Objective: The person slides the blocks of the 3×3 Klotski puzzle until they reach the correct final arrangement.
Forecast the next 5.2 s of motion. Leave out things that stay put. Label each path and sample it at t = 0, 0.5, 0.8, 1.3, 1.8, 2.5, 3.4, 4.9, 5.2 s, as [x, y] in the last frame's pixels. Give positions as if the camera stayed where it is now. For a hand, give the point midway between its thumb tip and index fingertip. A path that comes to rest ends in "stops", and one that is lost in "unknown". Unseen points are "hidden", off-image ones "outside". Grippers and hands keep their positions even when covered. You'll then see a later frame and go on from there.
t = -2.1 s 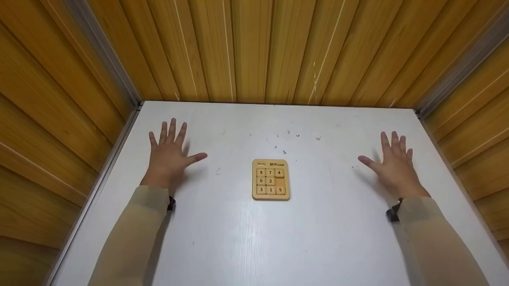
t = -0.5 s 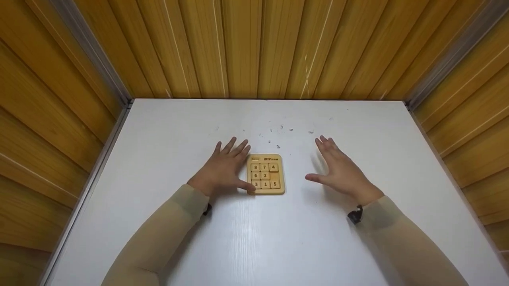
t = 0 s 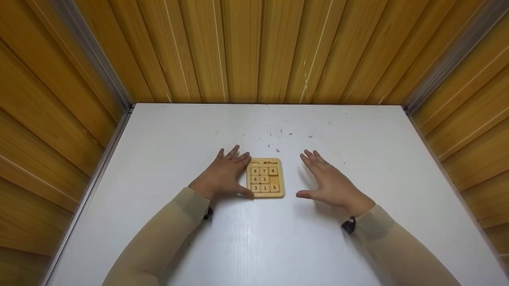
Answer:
wooden tile number 5: [274, 188] [274, 188] [274, 188] [274, 188] [275, 183] [275, 182] [274, 175] stops
right hand: [303, 176] [294, 191] [289, 194] [285, 200] [284, 203] [283, 199] [282, 193] [276, 201] [279, 201]

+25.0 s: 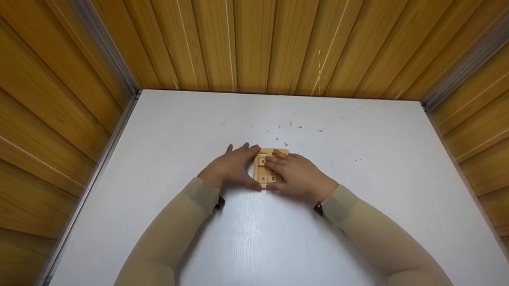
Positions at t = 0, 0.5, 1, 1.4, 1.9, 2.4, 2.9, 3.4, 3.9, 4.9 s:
right hand: [270, 177] [269, 177] [269, 181] [270, 184] [271, 186] [279, 177] [275, 177] [270, 177] [271, 175] [288, 175]

